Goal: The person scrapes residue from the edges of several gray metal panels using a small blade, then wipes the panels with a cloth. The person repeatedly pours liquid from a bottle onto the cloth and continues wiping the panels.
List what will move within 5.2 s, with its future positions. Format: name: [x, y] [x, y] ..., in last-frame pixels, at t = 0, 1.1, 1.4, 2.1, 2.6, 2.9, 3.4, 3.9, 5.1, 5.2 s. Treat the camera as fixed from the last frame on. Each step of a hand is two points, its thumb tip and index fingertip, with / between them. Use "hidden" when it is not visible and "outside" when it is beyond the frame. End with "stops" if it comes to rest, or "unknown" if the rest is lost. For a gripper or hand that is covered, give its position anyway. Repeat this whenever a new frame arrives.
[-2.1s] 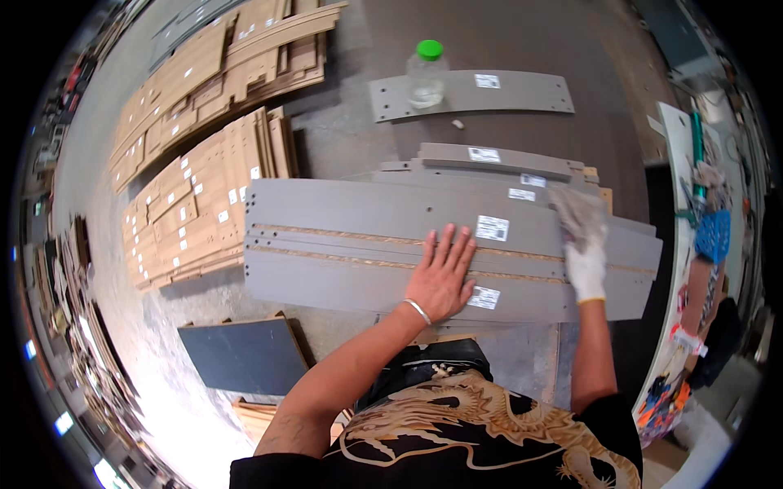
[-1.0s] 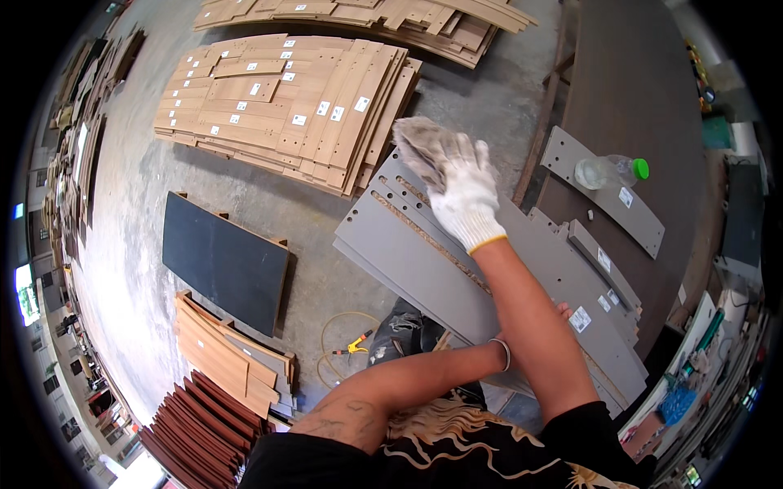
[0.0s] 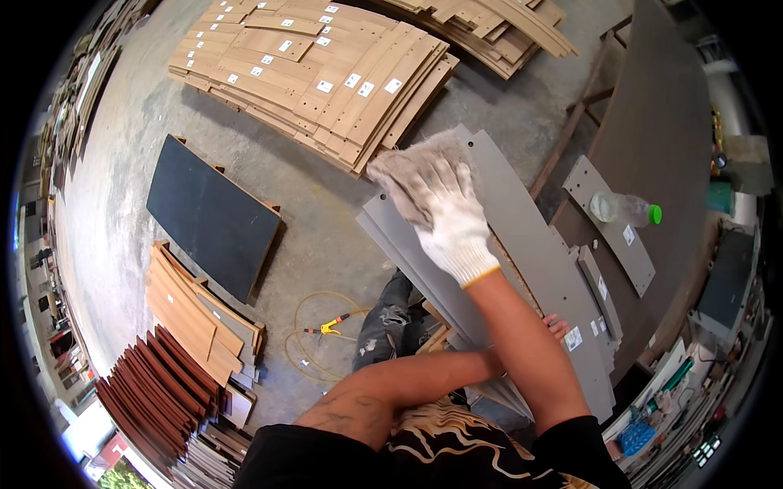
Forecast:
beige wiping cloth: [414, 175] [396, 199] [384, 208] [369, 208] [359, 233] [352, 211] [419, 213] [532, 338] [446, 248] [446, 248]
narrow gray grooved panel: [465, 312] [465, 312] [465, 312] [465, 312] [465, 312] [465, 312] [465, 312] [465, 312] [457, 278] [459, 280]
left hand: [548, 356]/[567, 336] [556, 353]/[571, 334] [555, 353]/[569, 331] [557, 348]/[569, 329] [547, 362]/[568, 337] [545, 360]/[568, 336] [537, 359]/[562, 335] [456, 356]/[486, 348] [426, 203]/[430, 178] [426, 204]/[430, 180]
right hand: [414, 224]/[419, 180] [390, 232]/[389, 191] [395, 232]/[397, 187] [392, 252]/[381, 209] [375, 266]/[360, 229] [361, 252]/[353, 215] [419, 260]/[431, 215] [506, 360]/[529, 338] [450, 187]/[446, 179] [452, 187]/[448, 180]

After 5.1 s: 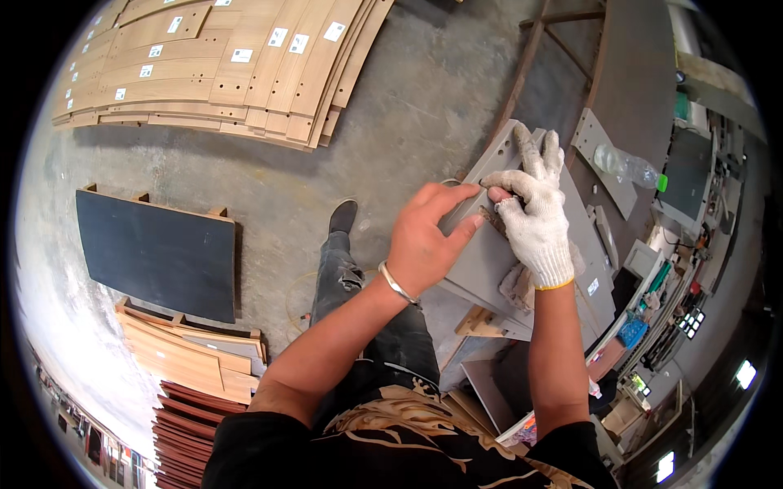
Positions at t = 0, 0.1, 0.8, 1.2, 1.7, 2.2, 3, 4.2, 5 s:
beige wiping cloth: [521, 285] [521, 285] [521, 285] [521, 285] [521, 285] [521, 285] [474, 187] [464, 266] [553, 275]
narrow gray grooved panel: [489, 263] [494, 266] [506, 276] [506, 279] [502, 276] [492, 264] [516, 285] stops
left hand: [476, 221]/[475, 188] [477, 222]/[475, 190] [481, 225]/[480, 192] [480, 225]/[479, 192] [481, 224]/[480, 192] [473, 220]/[473, 182] [404, 197]/[420, 183] [454, 191]/[487, 160] [501, 192]/[533, 165]
right hand: [497, 193]/[491, 183] [501, 194]/[495, 185] [509, 190]/[506, 186] [513, 193]/[505, 186] [502, 195]/[497, 189] [551, 224]/[551, 205] [436, 245]/[454, 191] [422, 312]/[453, 278] [517, 274]/[538, 255]

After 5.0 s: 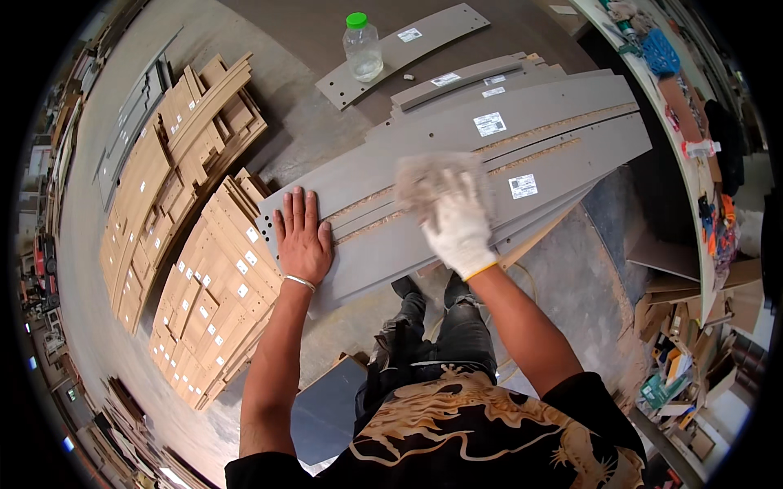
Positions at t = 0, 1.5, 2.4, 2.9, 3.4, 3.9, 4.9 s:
beige wiping cloth: [434, 186] [396, 235] [385, 273] [399, 266] [591, 207] [565, 204] [580, 227]
left hand: [323, 222]/[311, 190] [318, 221]/[312, 189] [320, 222]/[318, 198] [313, 224]/[314, 200] [308, 226]/[304, 202] [429, 233]/[433, 191] [382, 77]/[363, 54]
right hand: [410, 226]/[412, 193] [393, 265]/[390, 236] [398, 306]/[377, 282] [402, 305]/[388, 274] [617, 218]/[597, 194] [592, 222]/[575, 199] [604, 237]/[590, 218]

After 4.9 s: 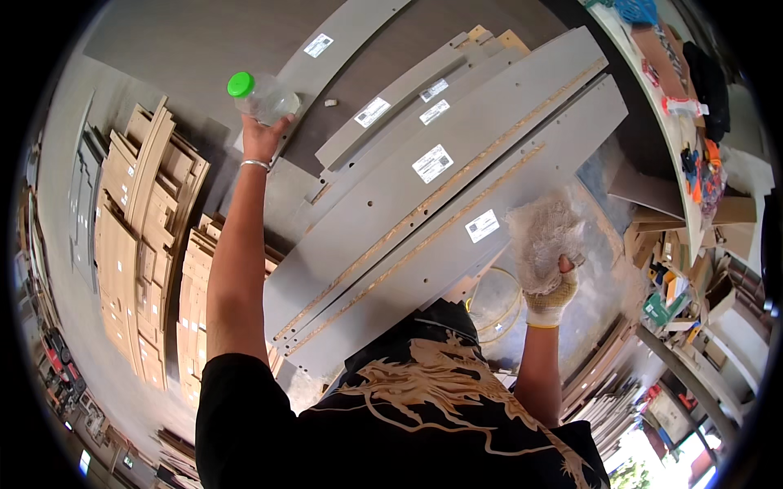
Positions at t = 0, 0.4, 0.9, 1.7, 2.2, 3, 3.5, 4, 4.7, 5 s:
beige wiping cloth: [546, 238] [530, 218] [499, 263] [529, 245] [511, 257] [552, 263] [406, 301] [465, 244] [522, 193] [584, 133]
clear bottle with green cap: [263, 98] [360, 63] [424, 213] [461, 286] [447, 288] [274, 72] [294, 76] stops
left hand: [291, 116]/[262, 94] [349, 105]/[319, 63] [415, 224]/[402, 190] [452, 268]/[458, 257] [425, 278]/[436, 265] [287, 83]/[263, 76] [401, 221]/[399, 184] [409, 227]/[396, 179] [411, 238]/[389, 186] [421, 239]/[400, 187]
right hand: [570, 259]/[556, 228] [566, 235]/[550, 209] [534, 267]/[511, 243] [561, 248]/[528, 221] [549, 251]/[508, 230] [579, 280]/[565, 255] [419, 316]/[410, 289] [452, 275]/[457, 245] [517, 202]/[530, 174] [559, 152]/[582, 135]

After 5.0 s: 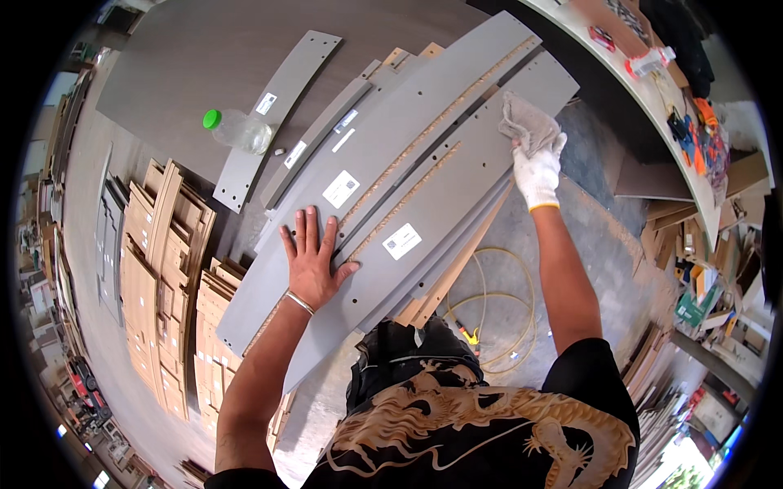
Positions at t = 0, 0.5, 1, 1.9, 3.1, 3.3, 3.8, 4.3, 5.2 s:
beige wiping cloth: [527, 125] [385, 200] [445, 122] [359, 221] [398, 210] [333, 281] [365, 259] [411, 190] [377, 230]
left hand: [358, 265]/[330, 218] [352, 291]/[310, 268] [342, 291]/[305, 269] [344, 286]/[306, 264] [337, 299]/[287, 286] [337, 301]/[289, 287] [335, 308]/[290, 289] unknown
right hand: [504, 152]/[527, 127] [405, 193]/[408, 160] [421, 164]/[413, 141] [381, 231]/[364, 210] [415, 231]/[382, 219] [370, 281]/[338, 274] [393, 267]/[359, 259] [415, 224]/[398, 208] [401, 254]/[369, 239]

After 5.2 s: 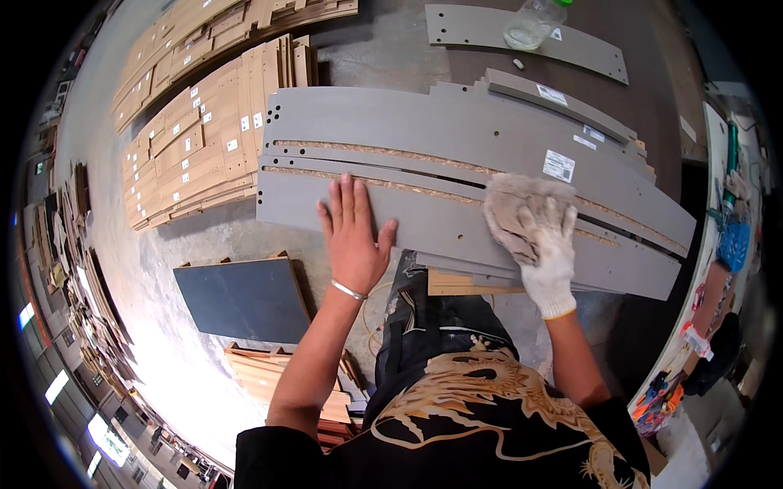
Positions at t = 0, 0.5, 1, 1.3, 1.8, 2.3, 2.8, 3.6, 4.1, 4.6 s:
beige wiping cloth: [526, 214] [462, 200] [462, 202] [391, 187] [441, 198] [461, 204] [488, 216] [405, 195] [631, 244] [641, 275]
narrow gray grooved panel: [471, 226] [463, 232] [465, 235] [462, 229] [472, 240] [470, 242] [465, 249] [464, 253] [486, 228] [486, 228]
wide gray grooved panel: [492, 147] [480, 143] [482, 140] [482, 145] [490, 148] [489, 151] [489, 164] [485, 177] [523, 160] [523, 160]
left hand: [390, 218]/[360, 178] [281, 137]/[272, 136] [282, 137]/[274, 136] [281, 138]/[273, 136] [275, 141]/[270, 138] [272, 143]/[269, 141] [269, 146]/[261, 142] [261, 148]/[258, 135] [421, 171]/[425, 139] [548, 230]/[559, 200]
right hand: [513, 246]/[516, 211] [457, 232]/[450, 191] [453, 229]/[445, 190] [408, 222]/[395, 182] [455, 234]/[443, 193] [452, 240]/[447, 197] [491, 252]/[487, 210] [421, 227]/[410, 196] [630, 264]/[641, 244] [656, 292]/[649, 270]

